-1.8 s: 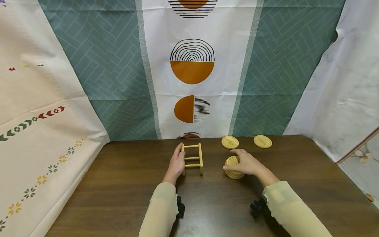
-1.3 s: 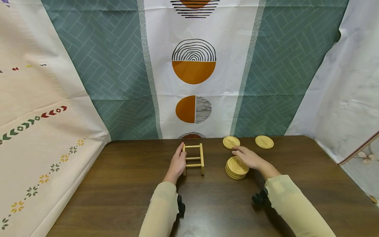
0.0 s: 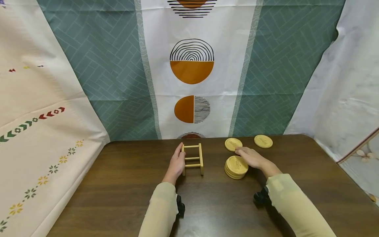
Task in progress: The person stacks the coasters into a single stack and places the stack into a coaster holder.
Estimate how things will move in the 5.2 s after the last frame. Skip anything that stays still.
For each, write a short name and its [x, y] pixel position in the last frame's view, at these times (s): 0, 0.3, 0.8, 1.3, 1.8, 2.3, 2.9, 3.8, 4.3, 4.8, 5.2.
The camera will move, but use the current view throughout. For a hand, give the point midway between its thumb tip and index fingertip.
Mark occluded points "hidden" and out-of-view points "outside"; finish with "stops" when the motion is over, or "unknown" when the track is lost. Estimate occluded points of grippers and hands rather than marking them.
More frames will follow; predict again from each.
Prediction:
round wooden coaster: [233, 144] [237, 146] [245, 150] [252, 156] [253, 158] [254, 158] [254, 159] [257, 158] [258, 157] [258, 155] [256, 154]
right hand: [235, 149] [239, 151] [245, 155] [250, 164] [250, 168] [254, 158] [253, 158] [256, 158] stops

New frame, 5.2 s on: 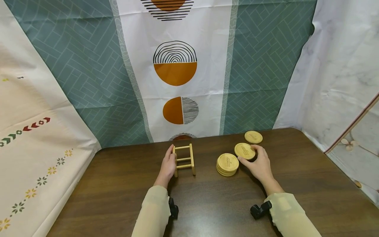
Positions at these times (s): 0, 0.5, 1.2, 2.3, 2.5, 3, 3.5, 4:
round wooden coaster: [245, 151] [243, 153] [241, 153] [236, 155] [235, 155] [232, 157] [230, 158] [229, 159]
right hand: [244, 152] [242, 153] [241, 154] [235, 155] unknown

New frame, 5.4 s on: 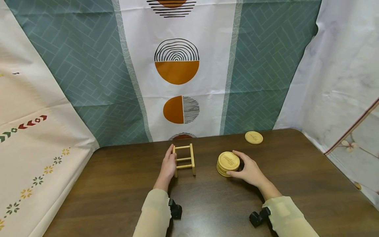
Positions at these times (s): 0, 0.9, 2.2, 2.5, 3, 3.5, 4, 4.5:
right hand: [228, 162] [228, 162] [242, 152] [244, 151] stops

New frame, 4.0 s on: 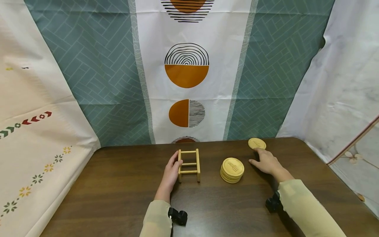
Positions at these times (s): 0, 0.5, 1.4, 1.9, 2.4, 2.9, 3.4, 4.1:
round wooden coaster: [257, 144] [257, 147] [255, 158] [254, 164] stops
right hand: [251, 155] [250, 156] [246, 166] [248, 163] [252, 162] stops

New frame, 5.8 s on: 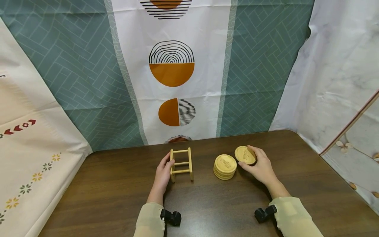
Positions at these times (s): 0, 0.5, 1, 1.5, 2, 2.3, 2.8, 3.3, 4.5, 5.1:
round wooden coaster: [245, 155] [243, 156] [240, 157] [238, 158] [235, 159] [232, 160] [229, 161] [227, 162] stops
right hand: [243, 155] [240, 155] [237, 156] [235, 157] [231, 158] [229, 159] [226, 160] [223, 161] [224, 160] [225, 157]

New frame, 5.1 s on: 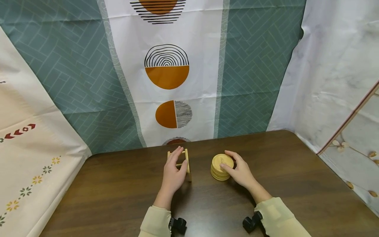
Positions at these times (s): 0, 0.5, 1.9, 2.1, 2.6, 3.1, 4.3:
round wooden coaster: [223, 163] [223, 163] [222, 163] [222, 163] [222, 163] [222, 163] [227, 169]
left hand: [184, 154] [200, 158] [213, 164] [212, 164] [212, 166] [213, 165] [218, 165]
right hand: [222, 158] [222, 158] [223, 159] [222, 159] [225, 160] [228, 162] [220, 171]

